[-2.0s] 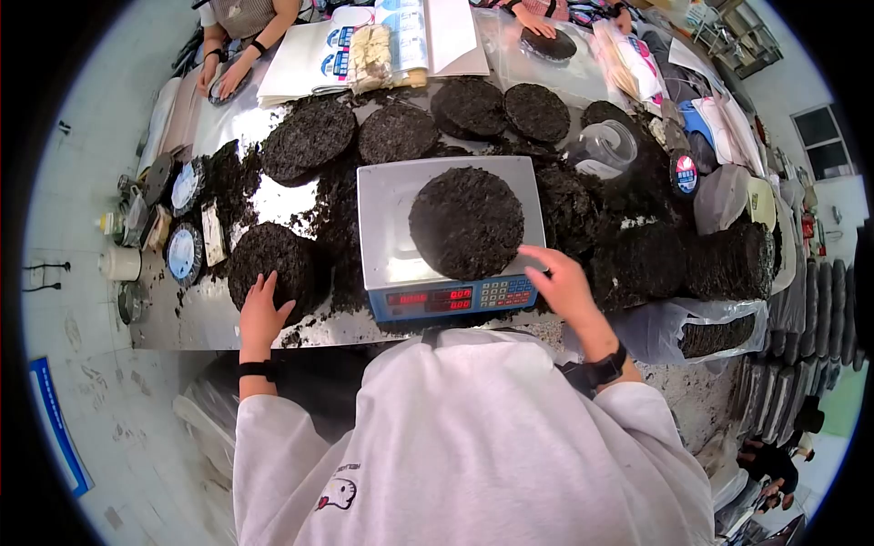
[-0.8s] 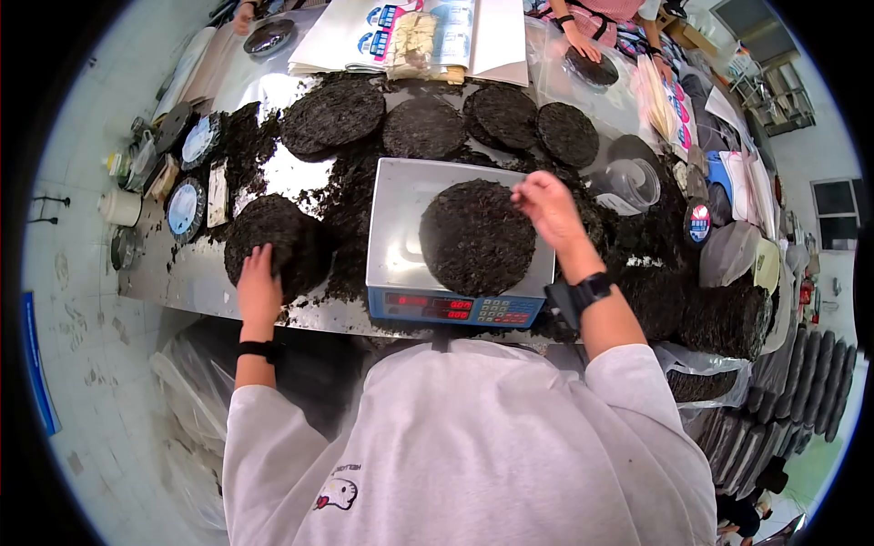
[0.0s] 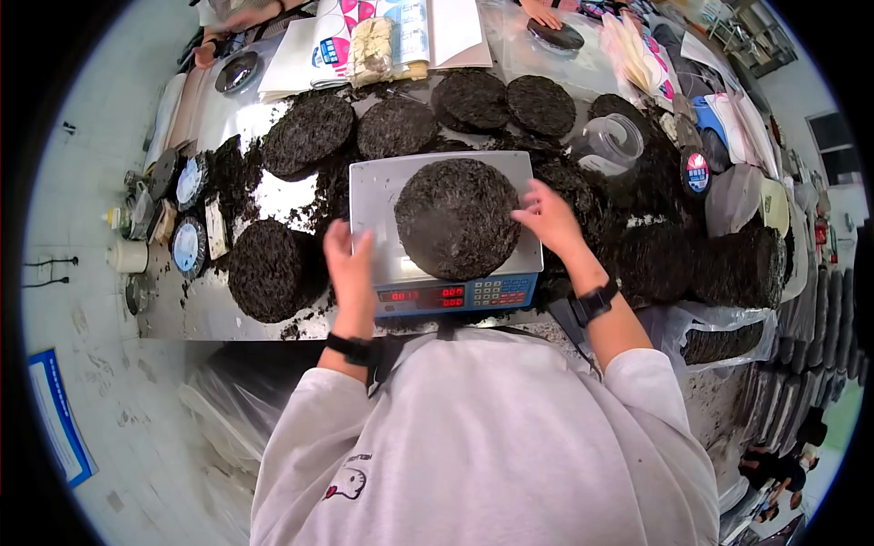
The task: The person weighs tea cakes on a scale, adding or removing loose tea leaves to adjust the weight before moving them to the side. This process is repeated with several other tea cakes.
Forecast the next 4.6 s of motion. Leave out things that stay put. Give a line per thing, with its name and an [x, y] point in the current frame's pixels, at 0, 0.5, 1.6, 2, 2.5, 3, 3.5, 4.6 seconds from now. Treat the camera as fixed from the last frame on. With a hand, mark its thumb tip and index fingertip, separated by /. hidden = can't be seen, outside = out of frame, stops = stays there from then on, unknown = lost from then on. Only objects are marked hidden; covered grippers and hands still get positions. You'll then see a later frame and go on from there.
dark round tea cake: [457, 218] [457, 218] [457, 218] [446, 214] [555, 67] [552, 33] stops
dark round tea cake: hidden hidden hidden [656, 259] [656, 259] [656, 259] [688, 251] [447, 208]
left hand: [367, 230]/[339, 218] [292, 180]/[261, 139] unknown
right hand: [516, 212]/[529, 180] [632, 173]/[633, 160] [577, 202]/[596, 177] [492, 230]/[500, 222] [573, 87]/[573, 89] [651, 272]/[678, 256] [694, 281]/[701, 270] [498, 216]/[506, 179]

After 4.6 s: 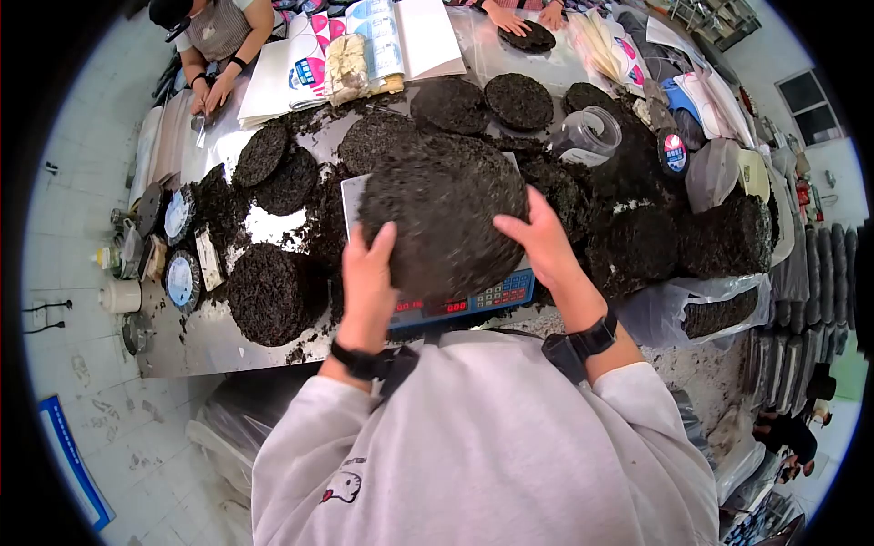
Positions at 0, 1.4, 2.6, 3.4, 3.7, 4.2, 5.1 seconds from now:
dark round tea cake: [444, 214] [465, 228] [472, 253] [438, 182] [322, 106] [353, 130] [353, 130]
dark round tea cake: [642, 243] [642, 243] [642, 243] [642, 243] [642, 243] [642, 243] [662, 229]
left hand: [387, 221]/[388, 208] [493, 238]/[490, 205] [438, 293]/[456, 258] [382, 212]/[385, 194] [286, 144]/[282, 131] [308, 204]/[301, 160] [310, 296]/[287, 267]
right hand: [497, 216]/[500, 180] [487, 214]/[493, 196] [488, 208]/[504, 208] [531, 178]/[519, 169] [614, 273]/[607, 267] [627, 327]/[631, 315] [677, 251]/[685, 239]

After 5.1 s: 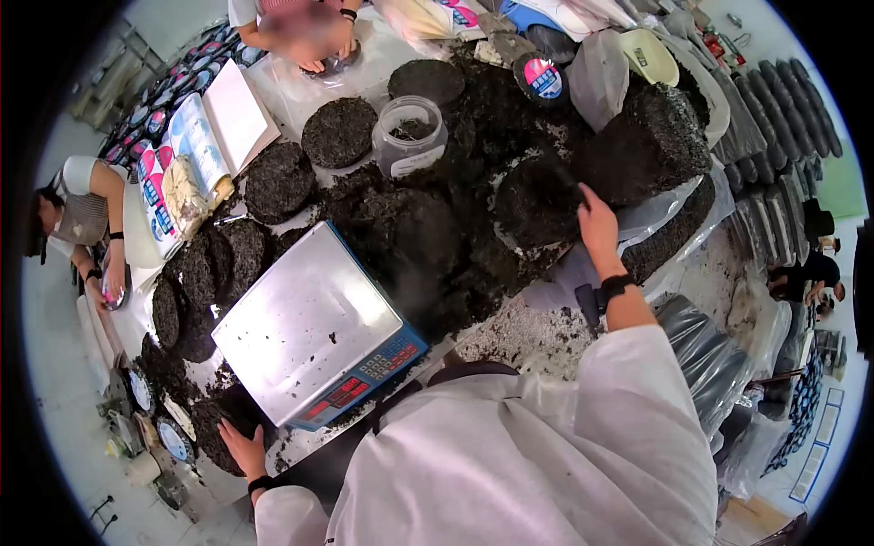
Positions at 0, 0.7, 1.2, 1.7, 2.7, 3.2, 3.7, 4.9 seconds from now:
dark round tea cake: [546, 191] [317, 289] [265, 328] [296, 335] hidden hidden hidden hidden
dark round tea cake: [221, 434] [221, 434] [223, 435] [186, 422] [322, 306] [163, 333] [171, 326] [171, 326]
dark round tea cake: hidden hidden [539, 201] [539, 201] [539, 201] [539, 201] [539, 201] [361, 242]
left hand: [252, 427]/[221, 415] [243, 431]/[219, 426] [230, 437]/[214, 429] [181, 482]/[176, 469] [266, 359]/[246, 350] [173, 381]/[169, 371] [214, 400]/[212, 388] [307, 340]/[288, 308]
right hand: [578, 204]/[583, 184] [375, 330]/[368, 289] [311, 361]/[301, 329] [353, 361]/[319, 352] [342, 324]/[337, 280] [398, 301]/[388, 261] [527, 222]/[538, 191] [305, 339]/[312, 335]

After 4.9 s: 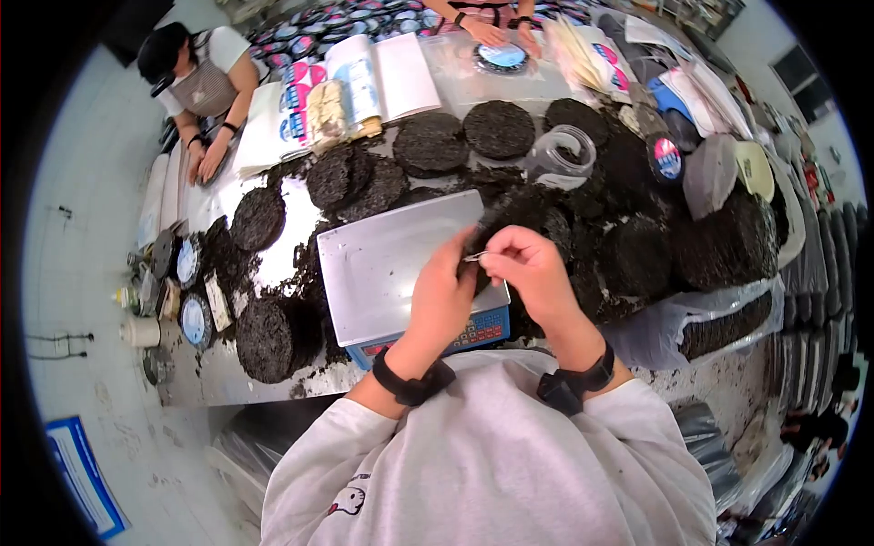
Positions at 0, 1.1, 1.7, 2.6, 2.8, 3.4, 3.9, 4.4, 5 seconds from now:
dark round tea cake: [503, 221] [422, 266] [422, 266] hidden hidden hidden hidden hidden hidden
dark round tea cake: [270, 339] [270, 339] [209, 301] [417, 259] [417, 259] [417, 259] [429, 258] [494, 132] [494, 132]
left hand: [465, 262]/[463, 229] [294, 326]/[257, 305] [218, 327]/[211, 317] [316, 311]/[288, 279] [282, 326]/[252, 301] [442, 304]/[435, 265] [431, 323]/[433, 288] [340, 339]/[323, 311] [374, 306]/[372, 275]
right hand: [488, 252]/[493, 252] [468, 305]/[448, 283] [499, 327]/[494, 310] [552, 242]/[570, 227] [572, 233]/[575, 224] [592, 239]/[604, 228] [464, 241]/[462, 230] [525, 181]/[527, 176] [633, 274]/[641, 252]

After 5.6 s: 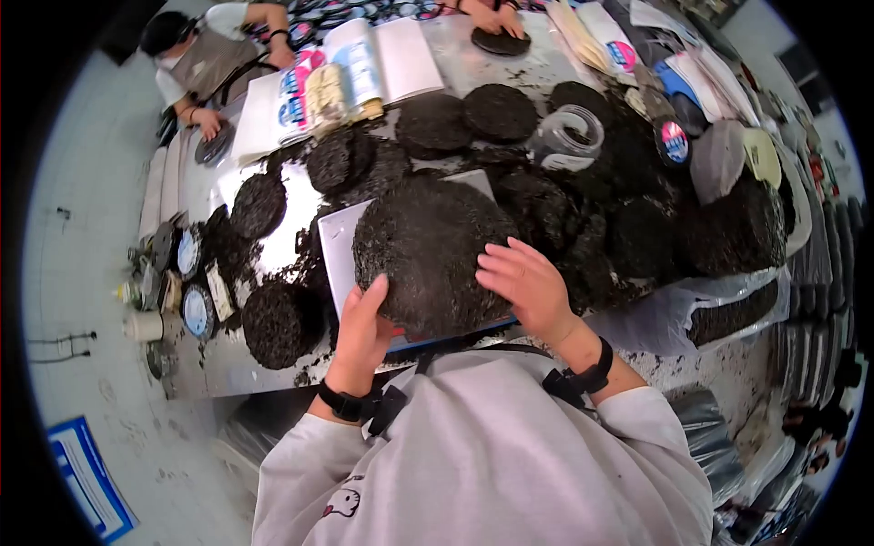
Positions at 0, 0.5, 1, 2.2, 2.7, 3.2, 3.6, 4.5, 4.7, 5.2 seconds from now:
dark round tea cake: [434, 257] [407, 257] [407, 257] hidden hidden hidden hidden hidden hidden hidden
dark round tea cake: [277, 324] [277, 324] [237, 280] [437, 244] [429, 251] [240, 228] [263, 232] stops
dark round tea cake: [642, 236] [642, 236] [642, 236] [642, 236] [642, 236] [642, 236] [642, 236] [486, 217] [421, 258] [421, 258]
left hand: [377, 277]/[397, 258] [305, 335]/[277, 303] [217, 310]/[208, 295] [384, 263]/[366, 214] [373, 251]/[354, 245] [230, 265]/[230, 260] [271, 313]/[268, 309] [300, 337]/[281, 312] [280, 334]/[270, 316] [297, 339]/[282, 318]
right hand: [499, 289]/[478, 277] [518, 256]/[526, 236] [465, 256]/[472, 223] [469, 238]/[487, 208] [458, 240]/[468, 224] [622, 257]/[644, 240] [625, 249]/[646, 230] [526, 275]/[527, 240] [470, 307]/[458, 279] [491, 292]/[482, 266]

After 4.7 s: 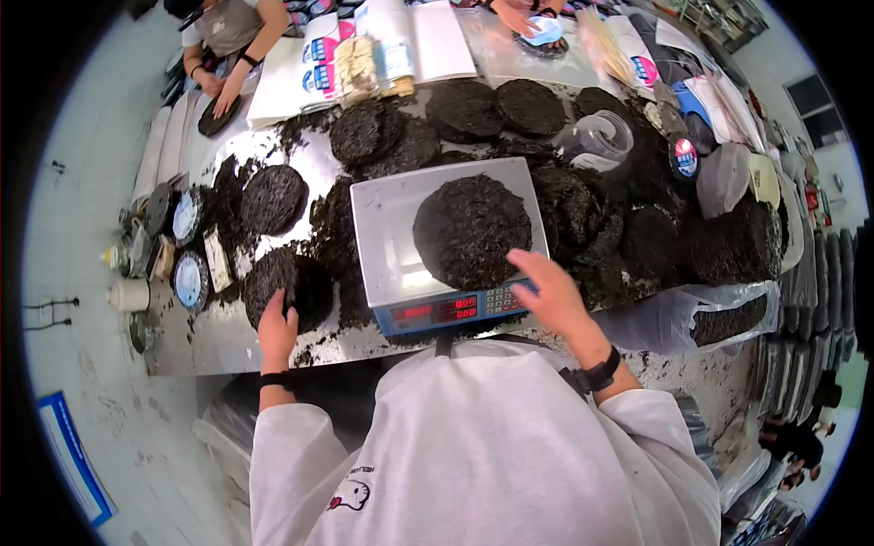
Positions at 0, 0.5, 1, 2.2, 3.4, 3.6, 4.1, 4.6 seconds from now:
dark round tea cake: [277, 288] [282, 293] [227, 275] [477, 236] stops
dark round tea cake: hidden hidden hidden [622, 141] [336, 212] [330, 217] [334, 216] [412, 203]
left hand: [293, 307]/[282, 287] [309, 313]/[296, 289] [233, 310]/[218, 294] [387, 288]/[389, 272] [339, 259]/[336, 244] [336, 262]/[333, 247] [343, 266]/[340, 252] [424, 239]/[420, 230]
right hand: [517, 286]/[508, 258] [540, 273]/[534, 247] [471, 192]/[468, 183] [648, 187]/[649, 180] [489, 239]/[492, 234] [493, 237]/[495, 233] [500, 228]/[502, 228] [492, 228]/[493, 225]

